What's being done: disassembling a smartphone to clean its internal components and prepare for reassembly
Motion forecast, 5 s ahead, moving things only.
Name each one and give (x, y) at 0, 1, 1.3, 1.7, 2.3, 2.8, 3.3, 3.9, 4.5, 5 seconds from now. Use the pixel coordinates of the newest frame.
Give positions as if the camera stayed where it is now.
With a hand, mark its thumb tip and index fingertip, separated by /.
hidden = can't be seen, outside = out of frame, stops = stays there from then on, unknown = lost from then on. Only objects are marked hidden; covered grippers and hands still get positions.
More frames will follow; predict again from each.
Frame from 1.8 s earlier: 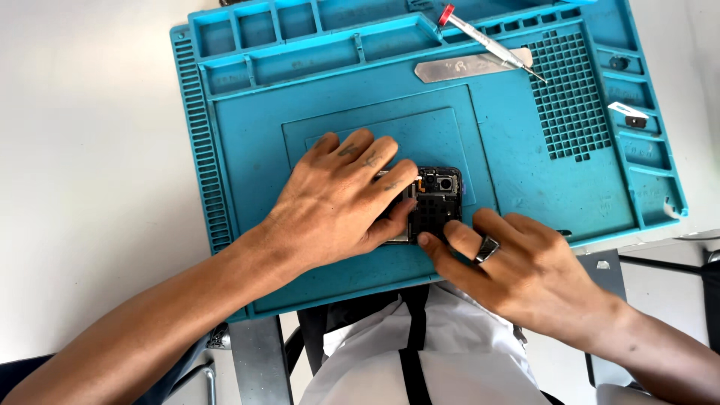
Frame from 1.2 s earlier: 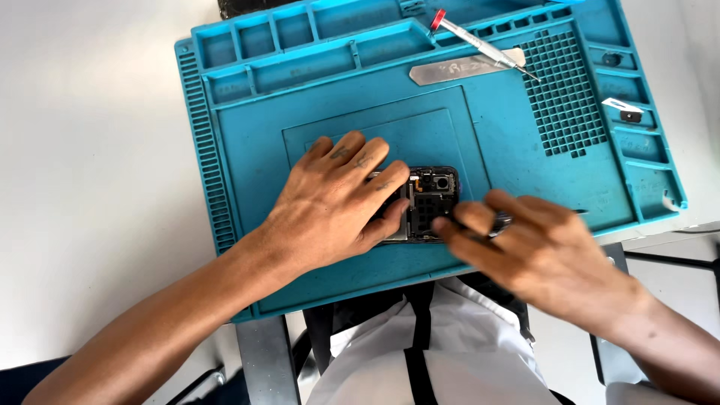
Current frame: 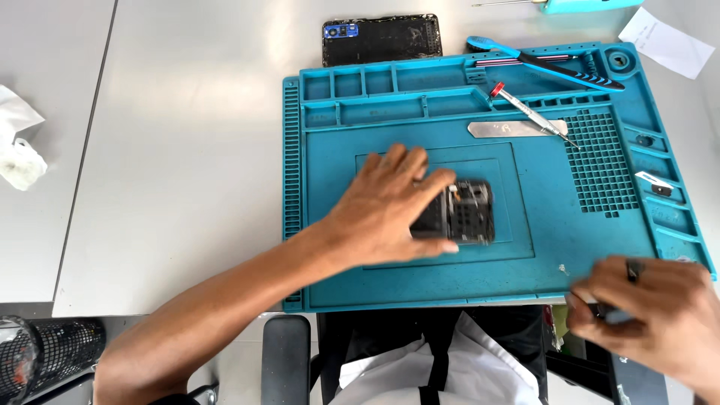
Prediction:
black phone back cover with blue camera surround: (381, 39) outside (478, 105) (471, 266) (458, 247) (459, 248) (457, 248) (456, 248) (447, 249) (428, 250)
opened smartphone body with exposed internals: (430, 213) (422, 196) (414, 183) stops
thin black pry tool: (619, 315) outside (562, 99) (527, 255) hidden hidden hidden hidden hidden hidden
left hand: (452, 252)/(446, 179) (434, 240)/(434, 166) (410, 193)/(384, 144) (447, 313)/(478, 227) (429, 281)/(485, 216) (437, 268)/(486, 215) (435, 266)/(484, 214) (437, 265)/(485, 212) (440, 253)/(477, 223) (439, 259)/(474, 222)
right hand: (572, 297)/(587, 306) outside (524, 108)/(528, 101) (497, 273)/(510, 246) (565, 279)/(530, 272) (518, 278)/(491, 272) (518, 283)/(497, 278) (535, 280)/(509, 275) (462, 287)/(445, 284) (458, 281)/(438, 284)

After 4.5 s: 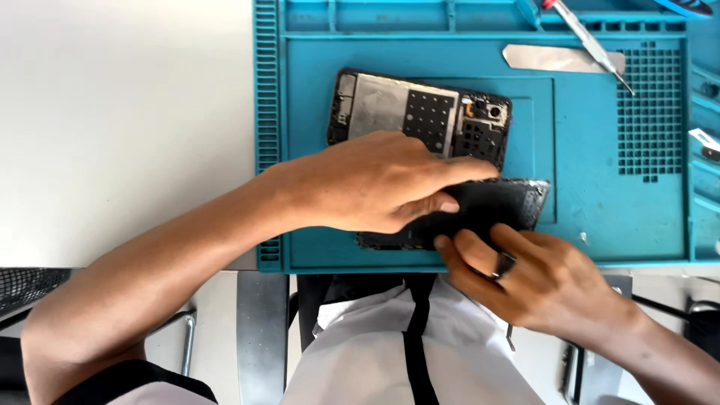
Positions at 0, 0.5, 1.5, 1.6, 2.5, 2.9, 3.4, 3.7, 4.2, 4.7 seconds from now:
black phone back cover with blue camera surround: (464, 213) (457, 210) (459, 210) (459, 210) (456, 208) (458, 206) (461, 228) (471, 162) (466, 137) (459, 143)
left hand: (443, 209)/(494, 174) (440, 215)/(491, 174) (445, 212)/(491, 179) (442, 212)/(494, 175) (441, 213)/(487, 176) (434, 210)/(489, 175) (395, 244)/(497, 180) (465, 142)/(479, 38) (470, 200)/(467, 1) (455, 198)/(464, 31)
right hand: (464, 249)/(444, 244) (459, 241)/(436, 244) (415, 247)/(404, 249) (410, 247)/(400, 246) (397, 246)/(389, 245) (393, 244)/(391, 245) (520, 290)/(512, 276) (555, 337)/(562, 322) (527, 258)/(503, 236) (482, 246)/(467, 232)

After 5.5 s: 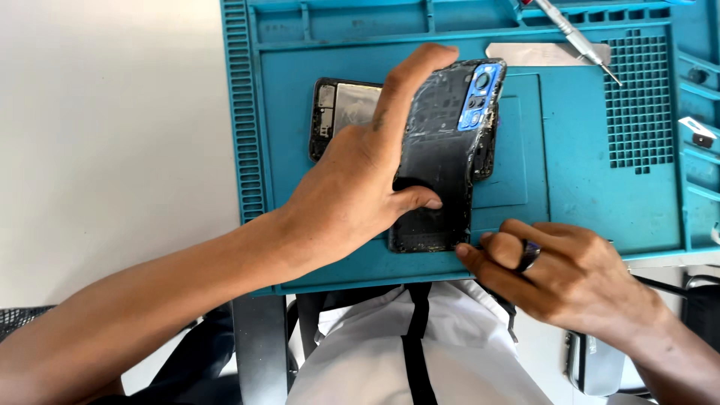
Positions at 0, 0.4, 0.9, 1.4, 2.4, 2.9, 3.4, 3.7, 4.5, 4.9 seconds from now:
black phone back cover with blue camera surround: (442, 155) (442, 155) (440, 155) (441, 156) (437, 158) (435, 158) (437, 158) (439, 160) (435, 225) (436, 230)
left hand: (439, 206)/(441, 58) (440, 204)/(443, 52) (439, 205)/(442, 49) (430, 198)/(446, 51) (432, 208)/(439, 54) (437, 208)/(435, 51) (434, 208)/(437, 48) (450, 204)/(444, 43) (418, 229)/(438, 190) (418, 233)/(436, 196)
right hand: (476, 252)/(467, 247) (450, 246)/(450, 251) (478, 249)/(469, 248) (435, 247)/(430, 254) (437, 252)/(425, 253) (433, 246)/(430, 253) (434, 252)/(424, 254) (420, 255)/(404, 256) (528, 265)/(492, 250) (455, 272)/(441, 264)

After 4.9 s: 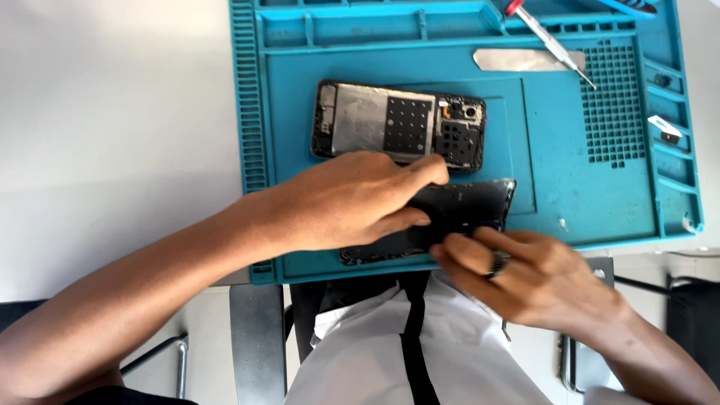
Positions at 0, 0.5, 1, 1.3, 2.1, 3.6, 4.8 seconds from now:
right hand: (451, 259)/(438, 252) (416, 258)/(407, 252) (401, 263)/(394, 262) (407, 263)/(397, 259) (410, 264)/(399, 257) (436, 260)/(435, 263) (432, 254)/(430, 256)

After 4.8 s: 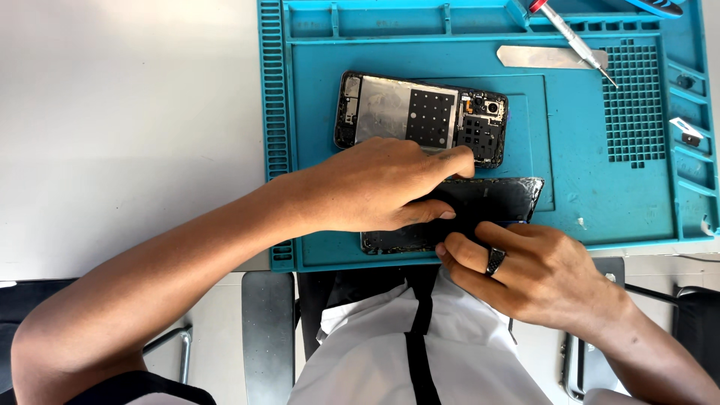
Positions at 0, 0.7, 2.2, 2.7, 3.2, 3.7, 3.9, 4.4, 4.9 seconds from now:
black phone back cover with blue camera surround: (457, 215) (460, 215) (460, 212) (459, 212) (459, 211) (462, 211) (461, 215) (489, 156) (482, 161)
left hand: (445, 215)/(456, 178) (445, 215)/(458, 179) (448, 215)/(469, 173) (449, 214)/(462, 176) (449, 215)/(465, 175) (448, 216)/(464, 176) (448, 215)/(459, 182) (478, 187)/(497, 103) (474, 192)/(498, 123)
right hand: (452, 246)/(450, 249) (456, 245)/(464, 251) (418, 250)/(417, 254) (408, 250)/(397, 250) (395, 246)/(396, 251) (421, 247)/(430, 256) (397, 246)/(393, 248) (502, 249)/(494, 252) (485, 242)/(487, 252)

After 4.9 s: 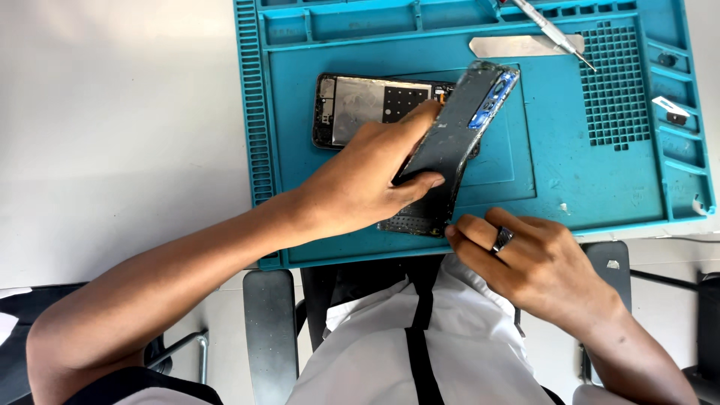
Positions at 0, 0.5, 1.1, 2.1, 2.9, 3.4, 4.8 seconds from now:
thin black pry tool: hidden hidden (500, 235) (458, 227) (456, 226) (452, 222) (569, 296)
left hand: (445, 181)/(462, 111) (443, 221)/(457, 115) (444, 218)/(461, 118) (440, 217)/(454, 122) (439, 215)/(450, 126) (438, 216)/(451, 124) (434, 206)/(446, 159)
right hand: (462, 229)/(464, 239) (486, 238)/(457, 219) (484, 241)/(485, 238) (479, 225)/(472, 228) (483, 229)/(463, 218) (477, 222)/(459, 214) (539, 316)/(560, 287)

